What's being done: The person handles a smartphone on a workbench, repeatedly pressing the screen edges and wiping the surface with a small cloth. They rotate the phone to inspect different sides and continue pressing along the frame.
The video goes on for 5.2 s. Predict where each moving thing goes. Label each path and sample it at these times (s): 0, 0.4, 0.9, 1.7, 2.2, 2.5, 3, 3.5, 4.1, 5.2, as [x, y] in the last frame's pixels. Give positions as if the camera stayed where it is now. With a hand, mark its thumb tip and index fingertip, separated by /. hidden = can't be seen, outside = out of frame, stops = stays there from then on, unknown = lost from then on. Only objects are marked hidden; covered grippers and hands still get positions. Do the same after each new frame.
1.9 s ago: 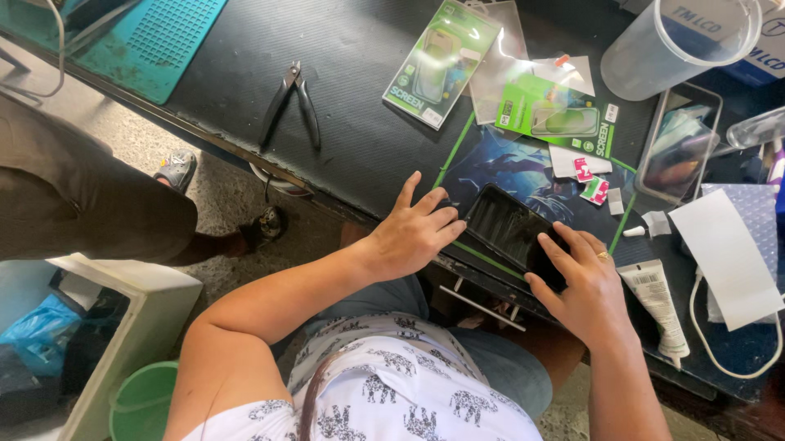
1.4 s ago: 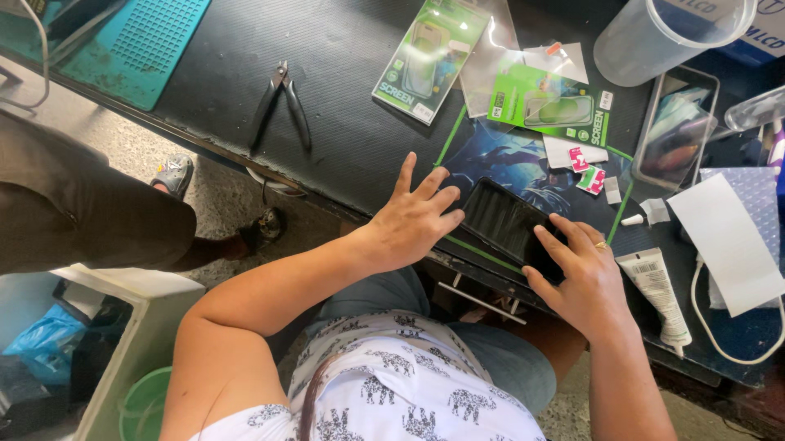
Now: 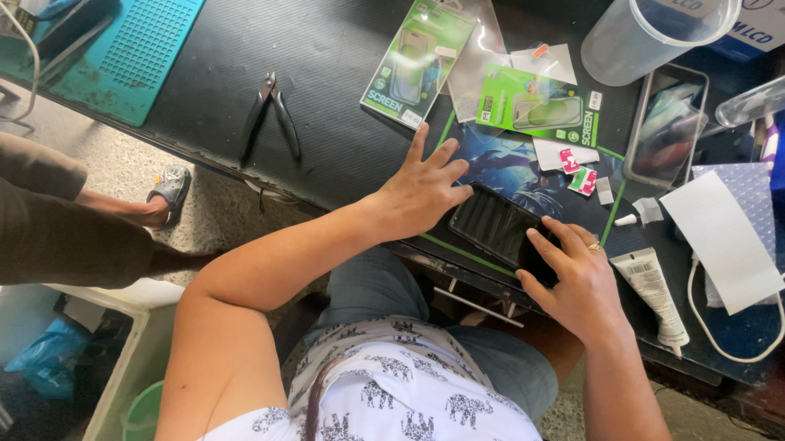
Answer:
black smartphone: [502, 233] [502, 233] [505, 232] [504, 238] [504, 238] [501, 241] [501, 242] [493, 227] [535, 214] [495, 236]
left hand: [451, 196]/[466, 190] [452, 191]/[468, 188] [451, 185]/[472, 188] [463, 195]/[481, 199] [481, 200]/[490, 207] [494, 210]/[506, 216] [523, 225]/[516, 230] [518, 257]/[547, 213] [534, 192]/[525, 162] [438, 242]/[446, 199]
right hand: [525, 273]/[532, 232] [524, 276]/[533, 233] [529, 277]/[557, 243] [534, 286]/[555, 266] [533, 287]/[555, 267] [535, 287]/[555, 266] [538, 289]/[556, 274] [558, 286]/[567, 271] [546, 242]/[560, 218] [580, 263]/[561, 244]

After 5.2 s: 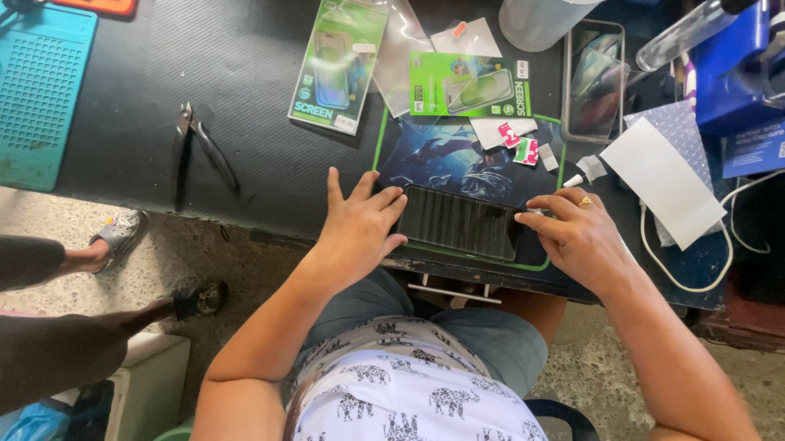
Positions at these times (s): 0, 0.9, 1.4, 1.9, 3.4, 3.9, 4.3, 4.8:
left hand: [402, 241]/[401, 197] [401, 240]/[403, 199] [402, 238]/[404, 197] [403, 237]/[404, 196] [395, 241]/[407, 180] [399, 239]/[414, 181] stops
right hand: [542, 232]/[521, 218] [509, 218]/[478, 202] [497, 214]/[465, 197] [479, 208]/[446, 192] [505, 256]/[475, 242] [478, 239]/[445, 228] [485, 236]/[451, 227] [490, 247]/[457, 233]

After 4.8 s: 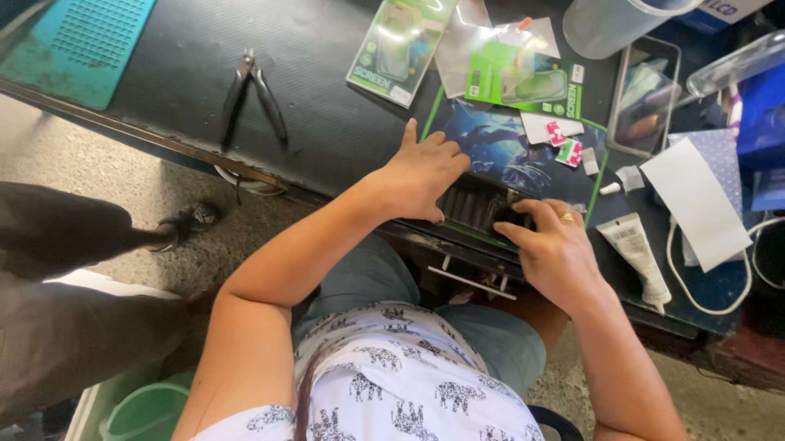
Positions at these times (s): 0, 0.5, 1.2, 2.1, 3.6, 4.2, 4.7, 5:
black smartphone: [487, 211] [497, 208] [535, 197] [521, 209] [510, 213] [509, 215] [508, 214] [560, 192]
left hand: [436, 221]/[459, 168] [472, 222]/[492, 176] [527, 135]/[539, 115] [528, 139]/[518, 136] [544, 164]/[532, 152] [545, 176]/[539, 157] [544, 188]/[545, 155] [580, 155]/[572, 112]
right hand: [525, 242]/[495, 223] [694, 208]/[702, 183] [537, 217]/[537, 196] [527, 225]/[526, 201] [518, 229]/[515, 202] [516, 229]/[516, 203] [516, 230]/[516, 203] [570, 201]/[567, 173]

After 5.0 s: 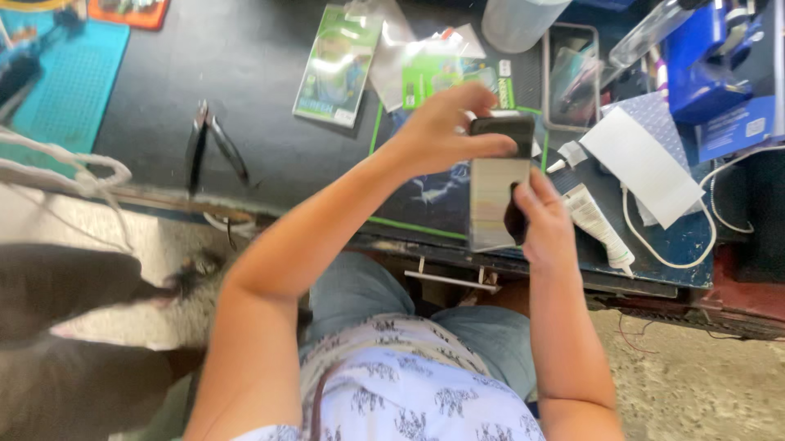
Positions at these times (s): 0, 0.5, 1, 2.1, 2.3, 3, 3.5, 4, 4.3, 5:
black smartphone: [500, 184] [477, 155] [491, 148] [509, 160] [508, 162] [508, 163] [496, 159] [518, 173] [517, 173] [515, 140]
left hand: [501, 147]/[489, 113] [473, 147]/[479, 140] [486, 170]/[496, 130] [490, 183]/[529, 137] [489, 184]/[530, 140] [487, 181]/[528, 138] [515, 133]/[495, 131] [506, 213]/[532, 127] [504, 212]/[535, 130] [517, 177]/[503, 98]
right hand: [514, 191]/[508, 167] [491, 170]/[499, 153] [533, 149]/[537, 134] [546, 169]/[534, 159] [548, 170]/[534, 158] [538, 166]/[530, 158] [540, 157]/[547, 143] [554, 202]/[548, 182] [558, 196]/[544, 174] [554, 149]/[551, 131]

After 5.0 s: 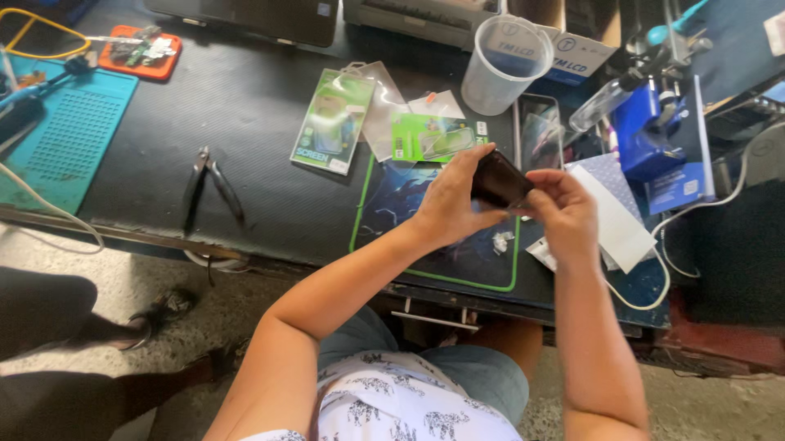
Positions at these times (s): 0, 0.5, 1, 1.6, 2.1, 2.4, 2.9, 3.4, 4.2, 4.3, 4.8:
black smartphone: [499, 181] [486, 211] [498, 218] [505, 218] [501, 222] [489, 220] [491, 199] [491, 199] [502, 198] [500, 198] [486, 184]
left hand: [501, 215]/[489, 144] [467, 163]/[520, 190] [488, 199]/[530, 209] [495, 204]/[533, 208] [494, 205]/[533, 209] [486, 189]/[519, 207] [485, 173]/[522, 182] [488, 176]/[522, 186] [486, 176]/[525, 188] [486, 177]/[525, 187] [487, 147]/[515, 173]
right hand: [534, 191]/[531, 175] [541, 182]/[528, 175] [548, 218]/[532, 207] [548, 226]/[533, 213] [546, 218]/[534, 211] [539, 209]/[526, 199] [535, 191]/[525, 185] [535, 194]/[527, 188] [548, 197]/[534, 184] [544, 198]/[531, 186] [529, 174]/[525, 160]

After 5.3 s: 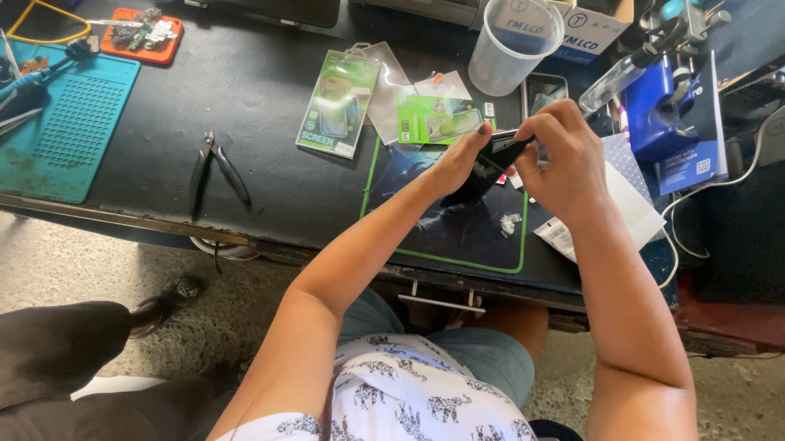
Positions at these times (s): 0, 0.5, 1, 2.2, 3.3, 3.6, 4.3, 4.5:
left hand: [484, 125]/[510, 156] [481, 126]/[514, 150] [480, 126]/[500, 155] [483, 125]/[509, 157] [495, 135]/[522, 147] [495, 135]/[521, 148] [492, 134]/[516, 148] [479, 135]/[507, 138]
right hand: [531, 148]/[525, 135] [529, 150]/[524, 136] [529, 154]/[524, 136] [527, 154]/[522, 137] [524, 160]/[526, 147] [524, 161]/[527, 148] [512, 165]/[526, 146] [509, 154]/[523, 139]

